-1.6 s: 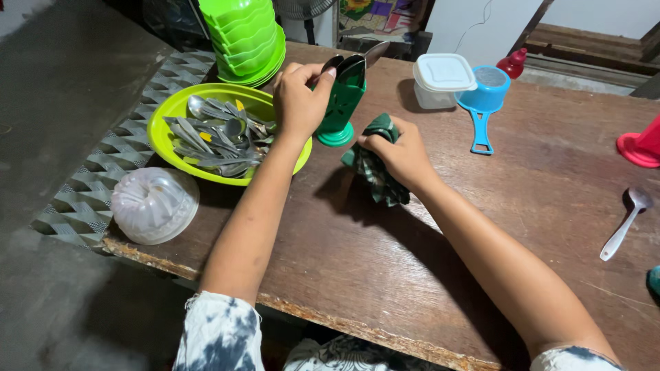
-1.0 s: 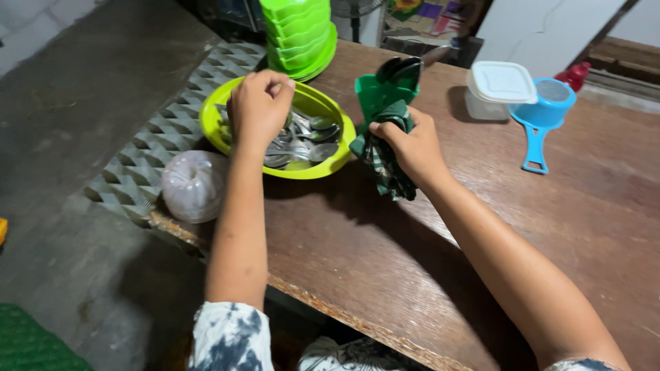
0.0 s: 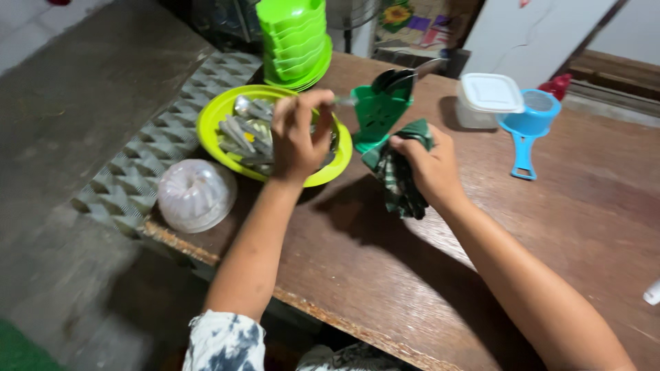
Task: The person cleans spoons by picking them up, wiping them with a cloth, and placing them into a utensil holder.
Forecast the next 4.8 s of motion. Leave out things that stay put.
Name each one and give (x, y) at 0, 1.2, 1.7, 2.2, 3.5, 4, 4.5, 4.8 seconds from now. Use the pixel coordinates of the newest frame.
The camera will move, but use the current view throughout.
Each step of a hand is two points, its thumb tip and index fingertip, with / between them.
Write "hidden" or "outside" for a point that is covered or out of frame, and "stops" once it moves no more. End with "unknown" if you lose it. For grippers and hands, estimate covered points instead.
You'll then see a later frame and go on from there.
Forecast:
green checked cloth: (402, 170) (522, 227) (523, 230) (532, 227) (529, 233) (546, 222) (537, 227) (557, 217)
metal spoon: (335, 103) (505, 219) (510, 219) (508, 220) (516, 223) (531, 221) (551, 206) (552, 211)
left hand: (325, 109)/(326, 96) (502, 230)/(507, 225) (505, 231)/(511, 225) (504, 225)/(505, 221) (516, 226)/(512, 226) (519, 230)/(500, 237) (520, 228)/(504, 236) (524, 231)/(504, 240)
right hand: (398, 141)/(399, 147) (526, 216)/(528, 208) (524, 218)/(529, 207) (544, 205)/(549, 206) (549, 205)/(540, 220) (573, 195)/(558, 205) (558, 199)/(547, 209) (590, 190)/(574, 197)

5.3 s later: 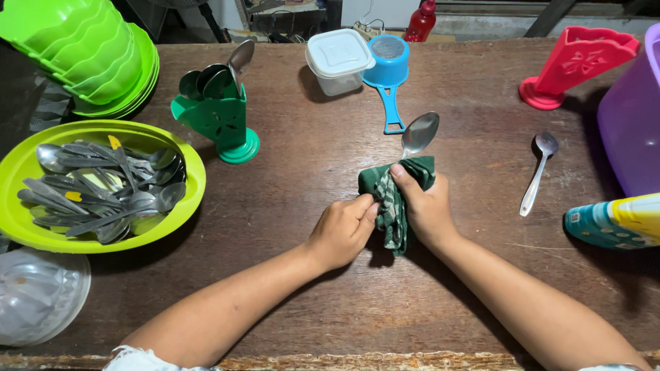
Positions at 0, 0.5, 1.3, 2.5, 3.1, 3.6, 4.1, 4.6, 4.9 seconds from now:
green checked cloth: (393, 198) (422, 168) (422, 165) (425, 165) (423, 164) (390, 201) (425, 164) (421, 166) (416, 169)
metal spoon: (406, 153) (399, 170) (398, 181) (400, 174) (398, 181) (405, 150) (401, 172) (397, 185) (398, 184)
right hand: (396, 169)/(394, 182) (433, 131)/(431, 138) (436, 133)/(433, 141) (433, 133)/(435, 137) (434, 132)/(436, 138) (389, 172)/(389, 177) (433, 130)/(438, 137) (430, 135)/(433, 141) (427, 138)/(426, 144)

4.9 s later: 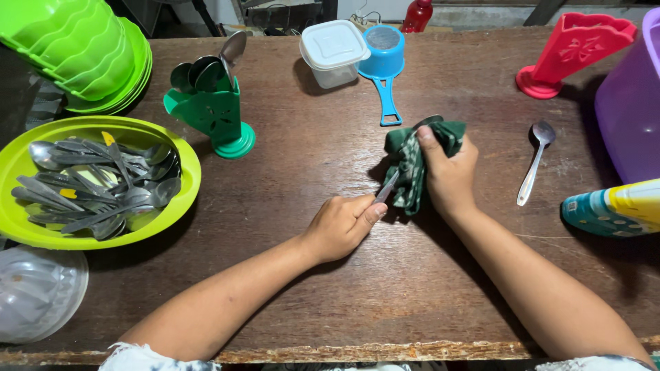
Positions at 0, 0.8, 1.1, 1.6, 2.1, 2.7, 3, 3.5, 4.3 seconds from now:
green checked cloth: (414, 163) (395, 184) (380, 208) (376, 210) (375, 215) (382, 208) (408, 165) (391, 153) (403, 156)
metal spoon: (396, 177) (410, 130) (358, 164) (350, 160) (302, 134) (334, 180) (340, 187) (338, 206) (342, 200)
left hand: (383, 208)/(369, 218) (363, 185)/(355, 197) (355, 179)/(354, 181) (351, 164)/(351, 168) (294, 122)/(299, 127) (337, 165)/(338, 177) (344, 172)/(340, 182) (348, 179)/(343, 191) (349, 179)/(346, 190)
right hand: (423, 131)/(423, 137) (394, 158)/(396, 162) (361, 200)/(371, 195) (360, 207)/(371, 201) (361, 216)/(367, 205) (367, 199)/(375, 193) (405, 156)/(415, 147) (378, 184)/(373, 166) (373, 185)/(371, 172)

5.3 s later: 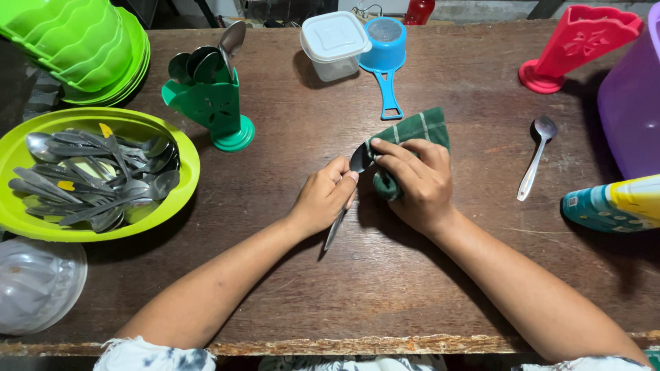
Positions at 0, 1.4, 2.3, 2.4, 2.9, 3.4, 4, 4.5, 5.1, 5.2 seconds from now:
green checked cloth: (409, 142) (413, 144) (407, 152) (403, 151) (383, 166) (262, 151) (223, 151) (225, 164) (201, 166) (205, 170)
metal spoon: (344, 194) (345, 193) (340, 180) (341, 180) (332, 158) (37, 23) (121, 42) (150, 92) stops
left hand: (354, 174)/(351, 184) (355, 175)/(349, 185) (341, 164)/(346, 174) (343, 163)/(348, 174) (334, 158)/(326, 152) (74, 38)/(68, 33) (130, 49)/(119, 47) (123, 120)/(96, 58) (115, 146)/(127, 130) (111, 140)/(119, 127)
right hand: (385, 174)/(382, 158) (385, 174)/(383, 159) (380, 182)/(382, 170) (379, 184)/(379, 172) (371, 194)/(361, 178) (263, 159)/(234, 127) (208, 139)/(189, 111) (210, 151)/(193, 129) (184, 155)/(170, 137) (190, 158)/(172, 139)

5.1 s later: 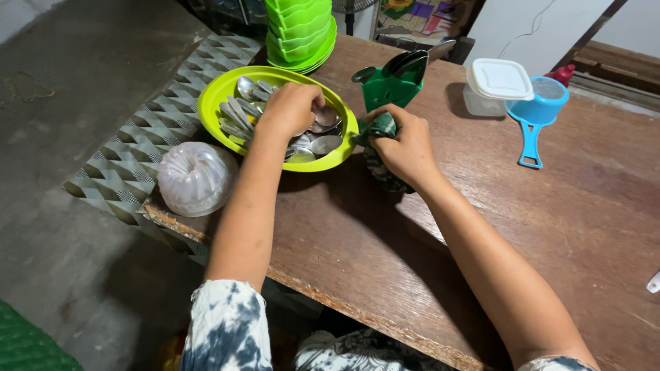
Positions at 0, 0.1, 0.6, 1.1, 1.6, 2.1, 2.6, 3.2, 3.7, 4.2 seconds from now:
green checked cloth: (383, 147) (386, 150) (540, 199) (563, 210) (546, 225) (551, 232) (551, 234) (553, 233) (546, 243) (525, 229)
metal spoon: (324, 116) (323, 123) (439, 145) (468, 232) (520, 221) (525, 224) (526, 224) (533, 224) (532, 186) (521, 166)
left hand: (306, 113)/(320, 104) (311, 108)/(320, 100) (443, 145)/(456, 126) (506, 214)/(517, 215) (518, 222)/(526, 215) (529, 223)/(522, 224) (528, 225)/(523, 224) (531, 225)/(523, 225) (524, 229)/(533, 184) (530, 202)/(511, 186)
right hand: (375, 134)/(371, 118) (380, 138)/(374, 119) (552, 173)/(551, 159) (530, 256)/(551, 197) (537, 215)/(565, 191) (552, 219)/(570, 188) (553, 220)/(568, 190) (571, 217)/(588, 199) (545, 250)/(563, 227) (550, 233)/(571, 186)

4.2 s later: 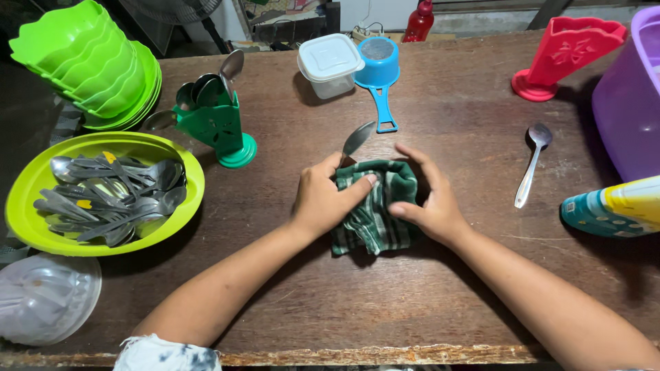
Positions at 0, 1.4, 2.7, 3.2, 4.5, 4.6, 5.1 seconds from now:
green checked cloth: (375, 208) (387, 193) (392, 189) (397, 193) (438, 164) (432, 172) (418, 185)
metal spoon: (352, 146) (351, 151) (376, 199) (383, 201) (405, 184) (403, 185) (397, 188)
left hand: (371, 180)/(354, 168) (371, 188)/(373, 158) (378, 198)/(373, 223) (384, 201)/(380, 227) (386, 204)/(383, 221) stops
right hand: (391, 208)/(400, 149) (404, 175)/(412, 161) (392, 188)/(393, 167) (392, 189)/(399, 183) (435, 146)/(443, 142) (432, 152)/(435, 148) (422, 162)/(424, 156)

